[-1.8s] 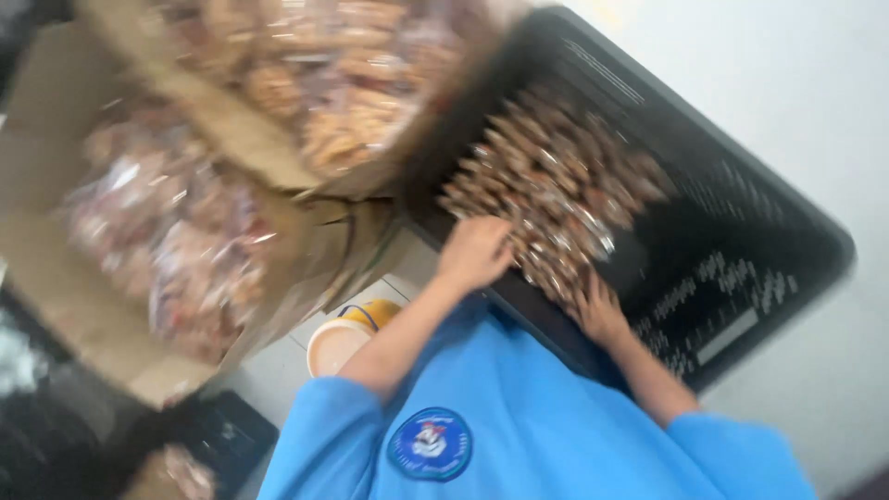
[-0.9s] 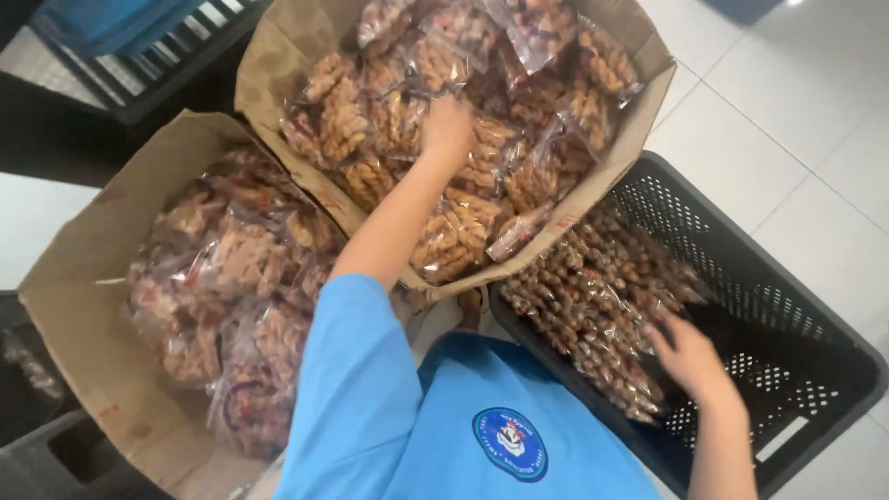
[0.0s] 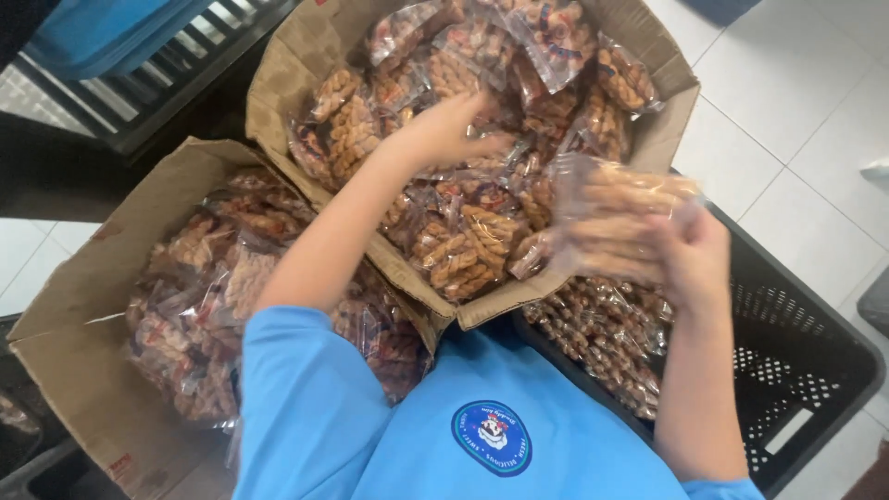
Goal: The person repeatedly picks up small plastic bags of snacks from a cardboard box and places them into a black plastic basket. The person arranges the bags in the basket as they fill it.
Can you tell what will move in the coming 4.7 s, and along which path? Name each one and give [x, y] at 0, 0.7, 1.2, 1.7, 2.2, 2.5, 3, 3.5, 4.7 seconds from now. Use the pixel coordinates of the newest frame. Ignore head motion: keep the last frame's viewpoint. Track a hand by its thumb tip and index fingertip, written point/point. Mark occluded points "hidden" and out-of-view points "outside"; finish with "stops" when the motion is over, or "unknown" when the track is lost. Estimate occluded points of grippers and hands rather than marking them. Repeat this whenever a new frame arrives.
clear bag of twisted snacks: [621, 219] [689, 294] [817, 330] [746, 375] [750, 368] [691, 371] [669, 373] [657, 367] hidden
clear bag of twisted snacks: hidden [506, 159] [804, 315] [750, 362] [750, 362] [692, 365] [671, 366] [659, 361] hidden
left hand: [507, 149]/[495, 116] [494, 169]/[504, 159] [776, 354]/[815, 319] [753, 361]/[724, 274] [718, 366]/[713, 319] [635, 353]/[629, 330] [640, 354]/[642, 341] outside [563, 358]/[569, 370]
right hand: [627, 210]/[649, 222] [721, 298]/[684, 247] [773, 349]/[807, 331] [727, 384]/[742, 343] [740, 406]/[793, 360] [690, 374]/[700, 358] [652, 385]/[661, 344] [644, 370]/[656, 339] [566, 139]/[602, 98]

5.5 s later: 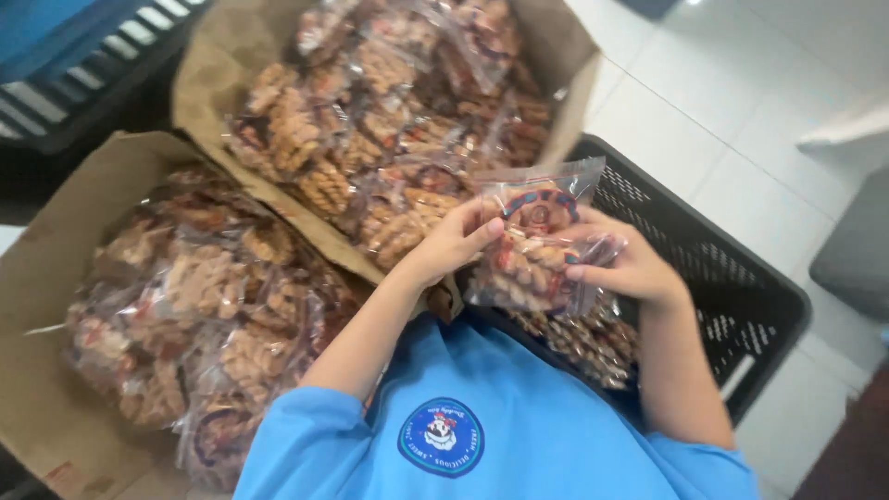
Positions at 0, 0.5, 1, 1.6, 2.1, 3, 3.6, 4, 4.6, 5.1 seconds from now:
clear bag of twisted snacks: [535, 215] [576, 249] [598, 295] [617, 287] [617, 306] [622, 309] [663, 310] [716, 301] [628, 315] hidden
clear bag of twisted snacks: [535, 271] [643, 303] [689, 352] [672, 318] [628, 306] [631, 310] [670, 306] [722, 300] [634, 311] hidden
left hand: [500, 222]/[505, 221] [573, 268]/[560, 243] [588, 301]/[584, 277] [615, 302]/[605, 272] [610, 318]/[609, 287] [597, 288]/[595, 258] [669, 345]/[671, 284] [700, 324]/[712, 286] [629, 335]/[639, 309] [693, 339]/[712, 321]
right hand: [558, 281]/[546, 240] [675, 296]/[659, 275] [695, 355]/[682, 336] [703, 301]/[690, 297] [624, 350]/[637, 329] [638, 339]/[665, 296] [642, 341]/[706, 274] [763, 340]/[791, 327] [649, 374]/[651, 360] [635, 383]/[638, 374]

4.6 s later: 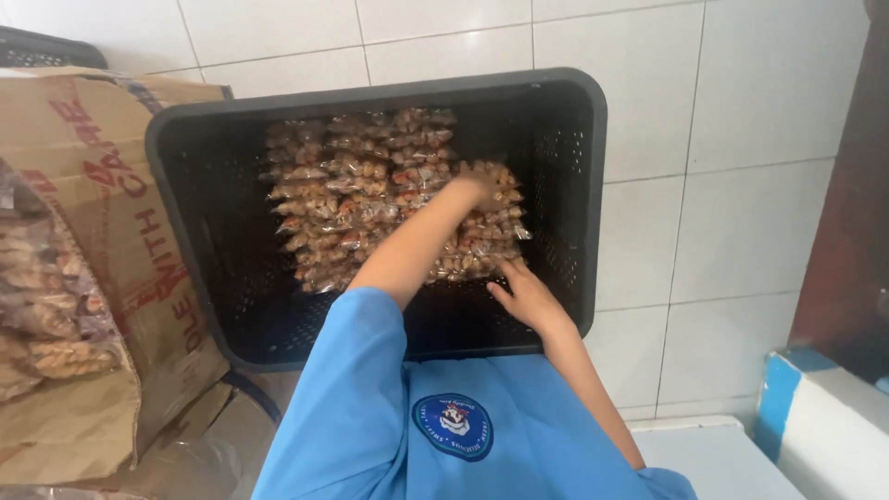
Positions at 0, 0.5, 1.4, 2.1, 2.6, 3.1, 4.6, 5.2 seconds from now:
clear bag of twisted snacks: hidden hidden hidden [48, 360] [124, 417] [210, 375] [300, 369] [330, 340]
clear bag of twisted snacks: hidden hidden hidden [61, 385] [253, 341] [308, 355] [299, 391] [319, 347]
left hand: [496, 211]/[496, 169] [517, 208]/[521, 174] outside outside/[18, 413] [65, 479]/[63, 434] [192, 417]/[165, 394] [267, 420]/[210, 371] [308, 404]/[237, 319]
right hand: [485, 286]/[491, 259] [488, 295]/[497, 274] [359, 319]/[371, 290] [54, 440]/[45, 358] [219, 362]/[221, 333] [265, 386]/[288, 323] [302, 408]/[285, 338] [306, 389]/[336, 321]

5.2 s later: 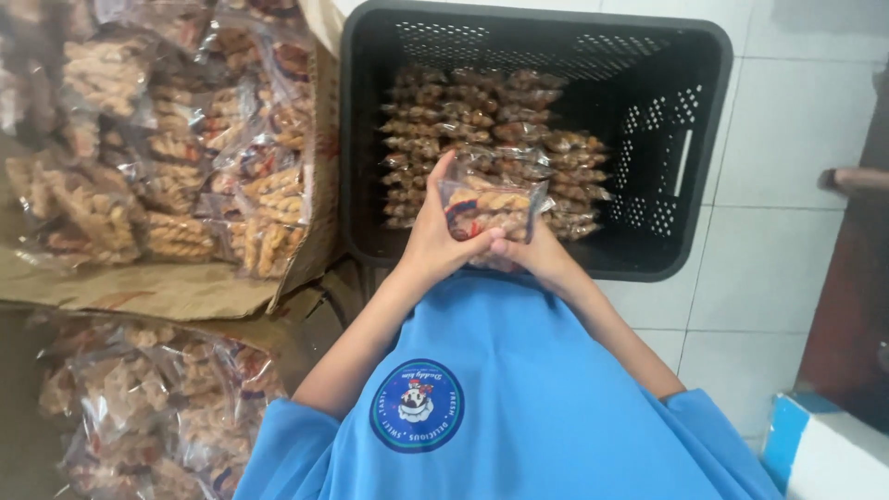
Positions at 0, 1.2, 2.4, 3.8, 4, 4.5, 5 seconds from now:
clear bag of twisted snacks: [489, 211] [564, 118] [581, 119] [581, 119] hidden hidden hidden
clear bag of twisted snacks: [493, 203] [560, 104] [584, 104] [584, 104] hidden hidden hidden
left hand: [503, 232]/[449, 148] [443, 212]/[444, 203] [445, 217]/[450, 215] [451, 216]/[454, 215] [450, 219]/[451, 218] [298, 183]/[306, 170] [263, 168]/[228, 128]
right hand: [480, 237]/[496, 196] [567, 130]/[564, 97] [574, 223]/[567, 210] [570, 147]/[575, 113] [573, 131]/[579, 102] [557, 159]/[560, 132] [476, 213]/[477, 194]

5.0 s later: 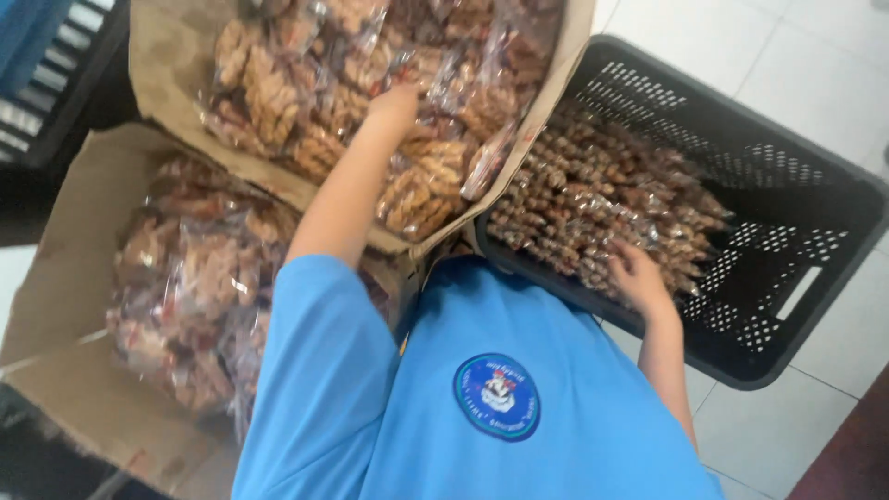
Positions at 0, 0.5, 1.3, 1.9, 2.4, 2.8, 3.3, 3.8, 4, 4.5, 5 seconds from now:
clear bag of twisted snacks: [424, 83] [540, 133] [682, 239] [684, 275] [637, 240] [667, 258] [637, 265] [642, 267] [657, 268] [762, 200] [758, 209]
left hand: [435, 135]/[420, 88] [508, 187]/[492, 169] [679, 280]/[660, 228] [607, 236]/[596, 186] [624, 245]/[603, 200] [643, 260]/[643, 240] [647, 285]/[634, 234] [645, 245]/[642, 234] [666, 267]/[662, 258] [619, 220]/[620, 208] [695, 206]/[706, 195]
right hand: [612, 258]/[613, 241] [605, 223]/[584, 156] [720, 271]/[701, 240] [679, 271]/[726, 215] [701, 259]/[709, 217] [669, 287]/[680, 249] [632, 289]/[664, 285] [654, 288]/[692, 236] [656, 298]/[703, 230] [768, 227]/[780, 202] [780, 214]/[767, 219]

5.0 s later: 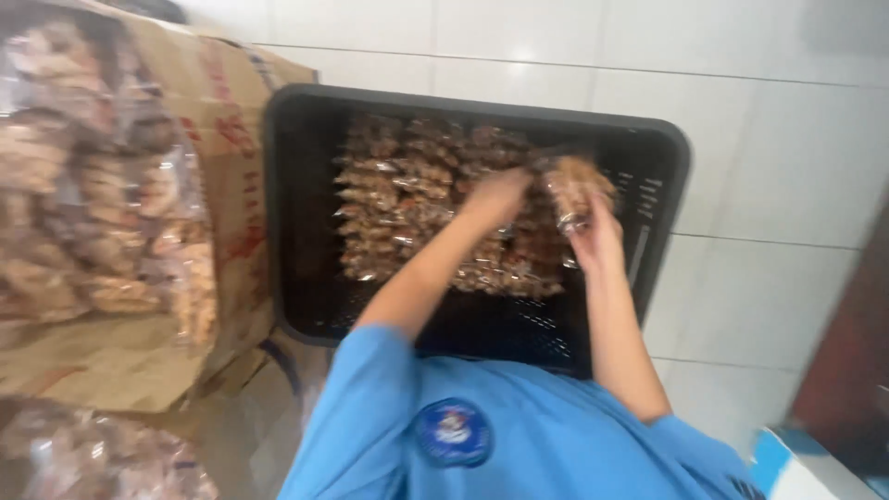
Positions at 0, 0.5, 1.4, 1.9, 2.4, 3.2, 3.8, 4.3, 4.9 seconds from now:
clear bag of twisted snacks: [572, 187] [560, 154] [557, 155] [557, 146] [562, 133] [562, 133] hidden hidden hidden
clear bag of twisted snacks: hidden hidden hidden hidden hidden hidden hidden [171, 258] [128, 257]
left hand: [517, 198]/[525, 182] [524, 189]/[533, 173] [542, 168]/[574, 153] [549, 164]/[569, 140] [577, 200]/[585, 175] [591, 201]/[582, 179] [309, 300]/[284, 260] [211, 313]/[187, 234] [40, 347]/[32, 296]
right hand: [591, 189]/[588, 192] [568, 146]/[563, 154] [551, 176]/[569, 162] [582, 176]/[571, 182] [586, 221]/[563, 242] [575, 217]/[558, 231] [576, 217]/[572, 222] [163, 290]/[185, 227] [25, 366]/outside

